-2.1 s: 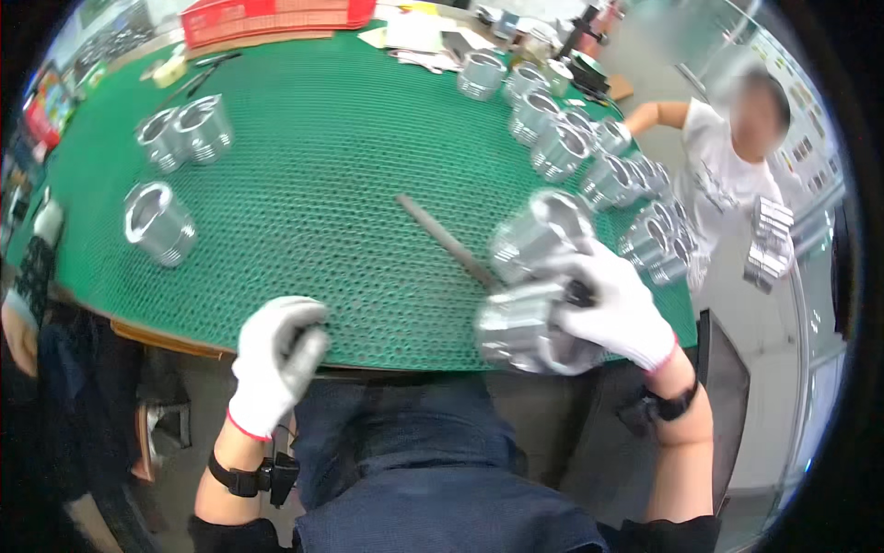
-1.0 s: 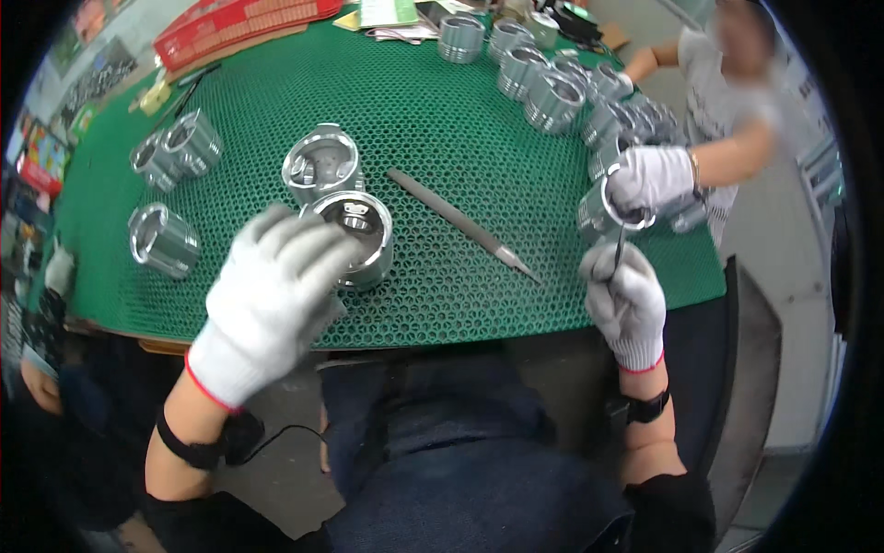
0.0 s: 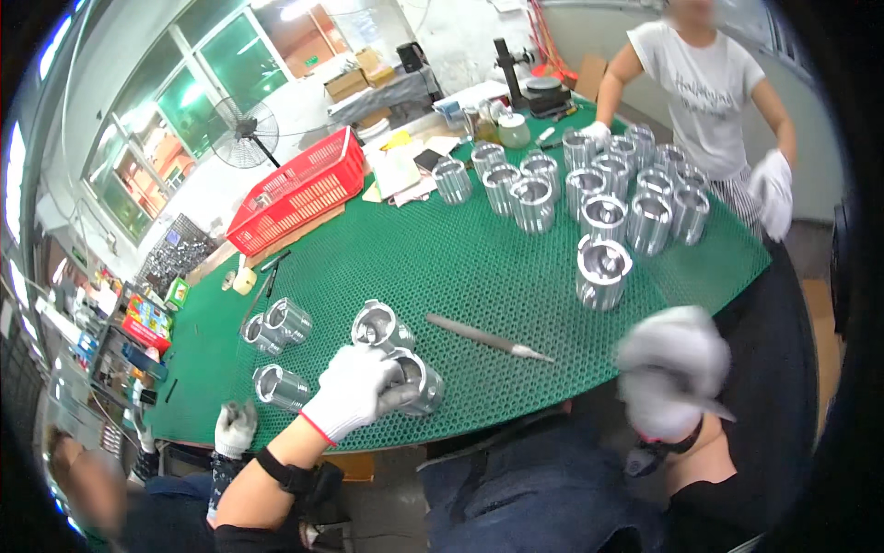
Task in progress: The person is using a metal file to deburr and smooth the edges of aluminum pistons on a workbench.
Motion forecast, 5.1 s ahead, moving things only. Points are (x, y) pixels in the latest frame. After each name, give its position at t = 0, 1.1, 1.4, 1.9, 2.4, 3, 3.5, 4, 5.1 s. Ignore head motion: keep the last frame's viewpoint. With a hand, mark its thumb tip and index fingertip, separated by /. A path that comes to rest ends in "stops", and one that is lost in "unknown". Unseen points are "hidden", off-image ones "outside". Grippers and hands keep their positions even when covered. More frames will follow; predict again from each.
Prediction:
aluminum piston: (412, 383) (406, 377) (410, 377) (427, 394) (430, 417) (435, 383) (450, 396) (458, 410) (457, 400)
small metal deburring scraper: hidden hidden hidden (454, 379) (500, 395) (516, 378) (529, 364) (547, 357) (541, 353)
left hand: (405, 398)/(401, 375) (383, 374)/(395, 347) (419, 415)/(413, 390) (408, 381)/(405, 376) (450, 444)/(424, 427) (420, 405)/(417, 393) (436, 417)/(434, 404) (438, 353)/(461, 329) (410, 404)/(420, 390)
right hand: (632, 357)/(638, 353) (557, 330)/(540, 317) (542, 371)/(529, 373) (491, 372)/(460, 369) (510, 395)/(493, 392) (501, 370)/(471, 365) (535, 371)/(518, 371) (548, 362)/(529, 359) (536, 357)/(527, 351)

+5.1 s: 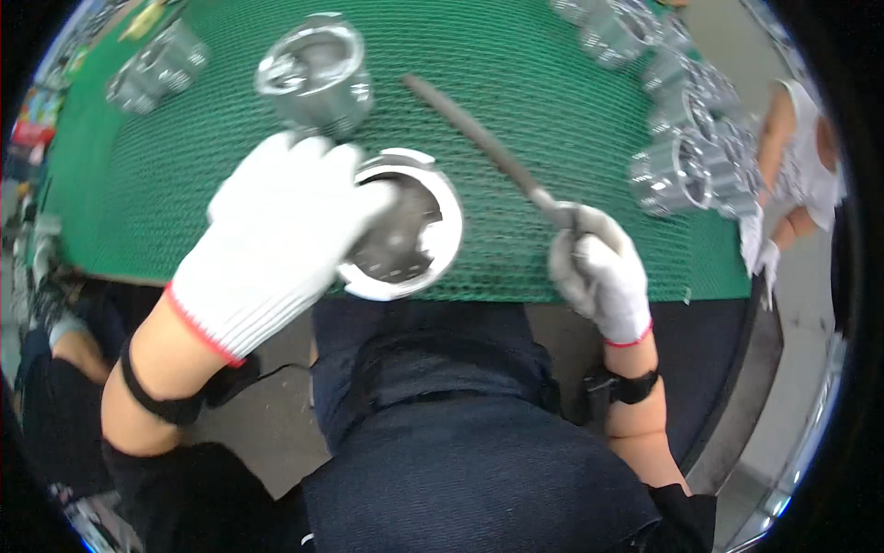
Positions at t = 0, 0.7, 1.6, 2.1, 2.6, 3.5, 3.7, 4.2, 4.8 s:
aluminum piston: (394, 224) (148, 148) stops
aluminum piston: (315, 76) (315, 76) (328, 77) (365, 207) (365, 267) (404, 221) (406, 230) (417, 244) (406, 226)
long metal file: (490, 147) (490, 147) (490, 147) (490, 147) (490, 147) (490, 147) (490, 147) (490, 147) (492, 176)
small metal deburring scraper: (576, 228) (576, 229) (580, 225) (534, 243) (476, 264) (487, 279) (541, 235) (557, 229) hidden
left hand: (332, 227)/(357, 205) (356, 437)/(386, 313) (347, 93)/(334, 80) (346, 175)/(346, 165) (397, 336)/(370, 302) (447, 297)/(440, 259) (369, 282)/(388, 264) (413, 173)/(454, 146) (317, 223)/(368, 193)
right hand: (579, 236)/(543, 206) (578, 241)/(543, 211) (583, 234)/(555, 195) (481, 208)/(434, 177) (494, 277)/(458, 255) (508, 285)/(479, 266) (553, 246)/(519, 229) (559, 233)/(529, 214) (538, 241)/(536, 194)

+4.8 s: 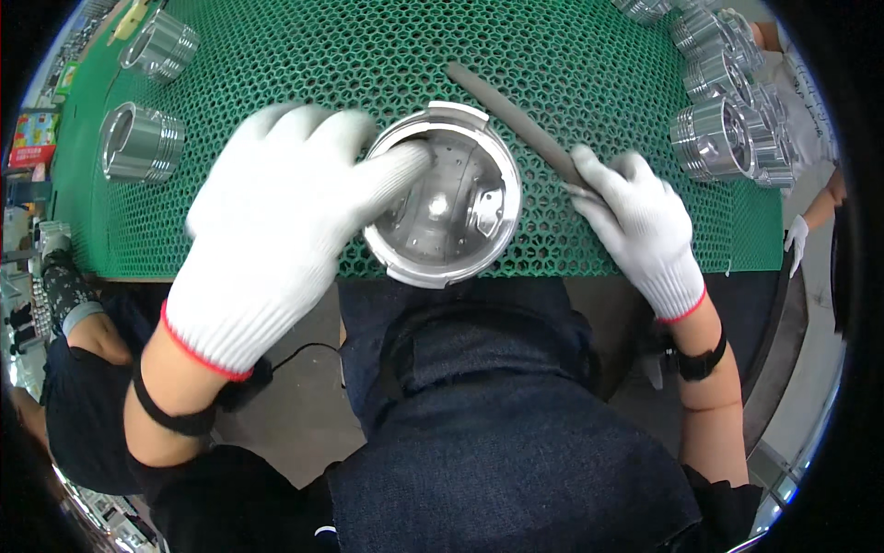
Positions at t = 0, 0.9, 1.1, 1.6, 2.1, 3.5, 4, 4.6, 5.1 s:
aluminum piston: (441, 195) (444, 201) (456, 206) (471, 220) (446, 213) (349, 187) (156, 115) stops
aluminum piston: (711, 140) (711, 140) (711, 140) (711, 140) (711, 140) (711, 140) (674, 121) (454, 168) (461, 175)
long metal file: (532, 134) (441, 253) (497, 110) (615, 177) (483, 110) (554, 117) stops
small metal deburring scraper: hidden hidden hidden hidden hidden hidden (682, 190) (542, 170) (520, 197)
left hand: (337, 200)/(393, 160) (467, 287)/(429, 240) (463, 298)/(439, 214) (494, 278)/(482, 227) (476, 276)/(376, 170) (303, 251)/(277, 189) (233, 241)/(197, 183) (424, 173)/(418, 151) (477, 267)/(482, 240)
right hand: (581, 204)/(578, 153) (569, 353)/(509, 281) (632, 255)/(590, 151) (647, 307)/(652, 257) (586, 230)/(555, 157) (662, 206)/(673, 154) (687, 193)/(683, 162) (598, 203)/(560, 166) (565, 219)/(532, 186)

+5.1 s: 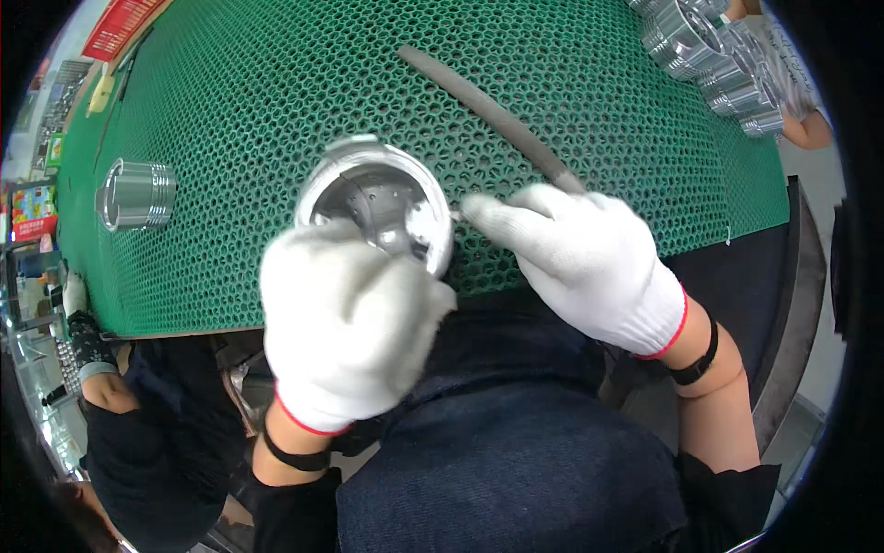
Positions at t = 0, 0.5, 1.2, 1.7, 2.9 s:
aluminum piston: (376, 214) (356, 236) (338, 233) (356, 246) (318, 250)
small metal deburring scraper: (460, 216) (519, 222) (465, 255) (550, 199) (552, 197)
left hand: (425, 294)/(411, 272) (492, 368)/(455, 299) (417, 300)/(381, 270) (347, 234)/(396, 177) (321, 498)/(330, 390)
right hand: (515, 228)/(469, 202) (547, 234)/(502, 210) (499, 253)/(445, 229) (562, 215)/(520, 188) (560, 212)/(521, 183)

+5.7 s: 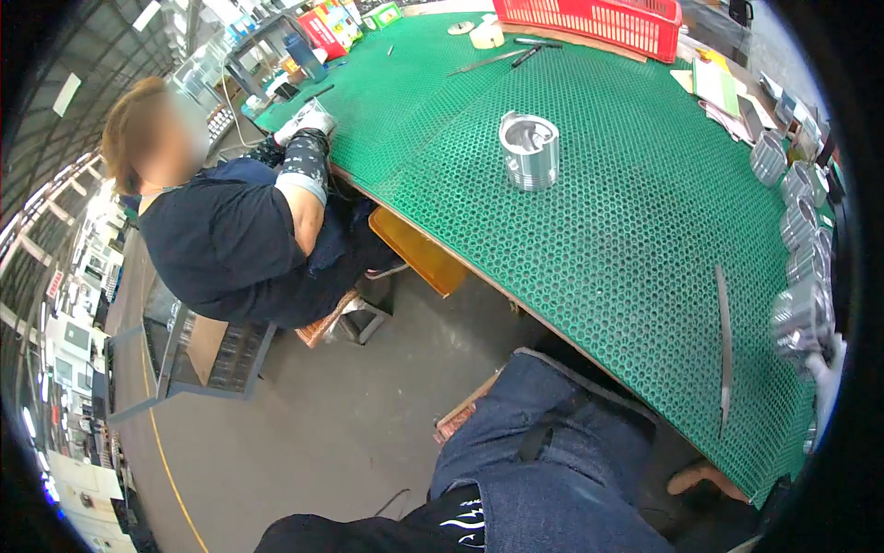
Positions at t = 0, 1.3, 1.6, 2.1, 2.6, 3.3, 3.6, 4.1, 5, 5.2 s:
aluminum piston: hidden (640, 250) (640, 250) (647, 252) (646, 308) (646, 313) (642, 316) (646, 324) (649, 331) (649, 331)
small metal deburring scraper: hidden hidden hidden hidden hidden (670, 377) (751, 377) (670, 384) (718, 388) (718, 390)
left hand: (441, 251)/(432, 242) (445, 507)/(442, 502) (385, 520)/(381, 513) (623, 266)/(646, 250) (645, 283)/(646, 276) (644, 376)/(640, 336) (625, 373)/(636, 339) (632, 380)/(654, 354) (613, 281)/(658, 274) (588, 320)/(632, 293)
right hand: (804, 350)/(808, 314) (698, 404)/(700, 366) (677, 416)/(690, 387) (682, 419)/(691, 387) (691, 350)/(682, 317) (677, 389)/(659, 374) (759, 362)/(744, 332) (680, 386)/(670, 358) (717, 398)/(707, 376) (717, 397)/(706, 378)

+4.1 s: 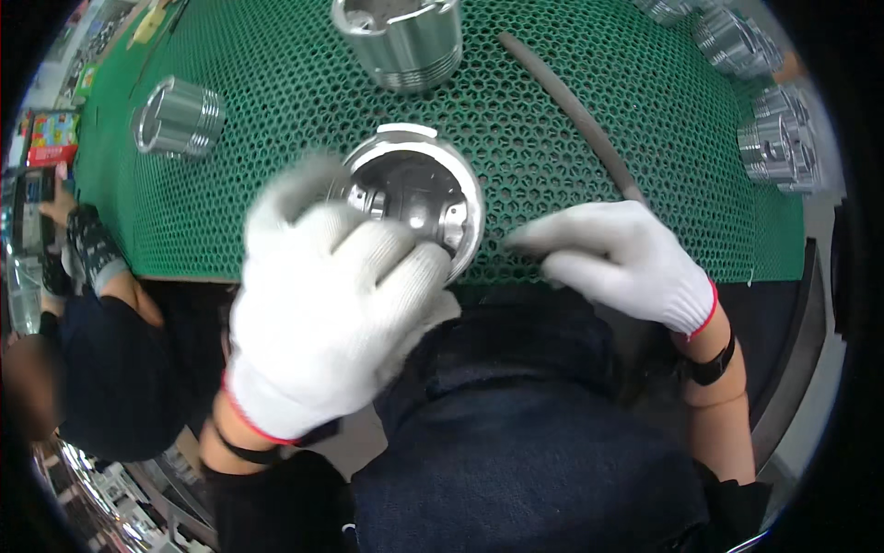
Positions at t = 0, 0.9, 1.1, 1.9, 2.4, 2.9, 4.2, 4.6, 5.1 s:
aluminum piston: (412, 205) (414, 219) (414, 219) (414, 219) (424, 216) (430, 216) (122, 176) stops
long metal file: (583, 122) (583, 122) (583, 122) (561, 112) (598, 252) (417, 277) (603, 95) stops
small metal deburring scraper: (525, 249) (618, 196) (620, 199) hidden hidden hidden hidden hidden hidden
left hand: (444, 300)/(443, 252) (314, 194)/(362, 134) (329, 260)/(355, 184) (419, 385)/(351, 252) (451, 308)/(424, 252) (447, 306)/(418, 233) (130, 170)/(114, 168) (232, 124)/(212, 94) (321, 20)/outside
right hand: (544, 242)/(500, 212) (624, 212)/(589, 186) (624, 211)/(589, 189) (603, 184)/(605, 139) (631, 333)/(636, 266) (560, 347)/(508, 258) (645, 184)/(639, 139) (639, 194)/(637, 152) (626, 196)/(630, 148)

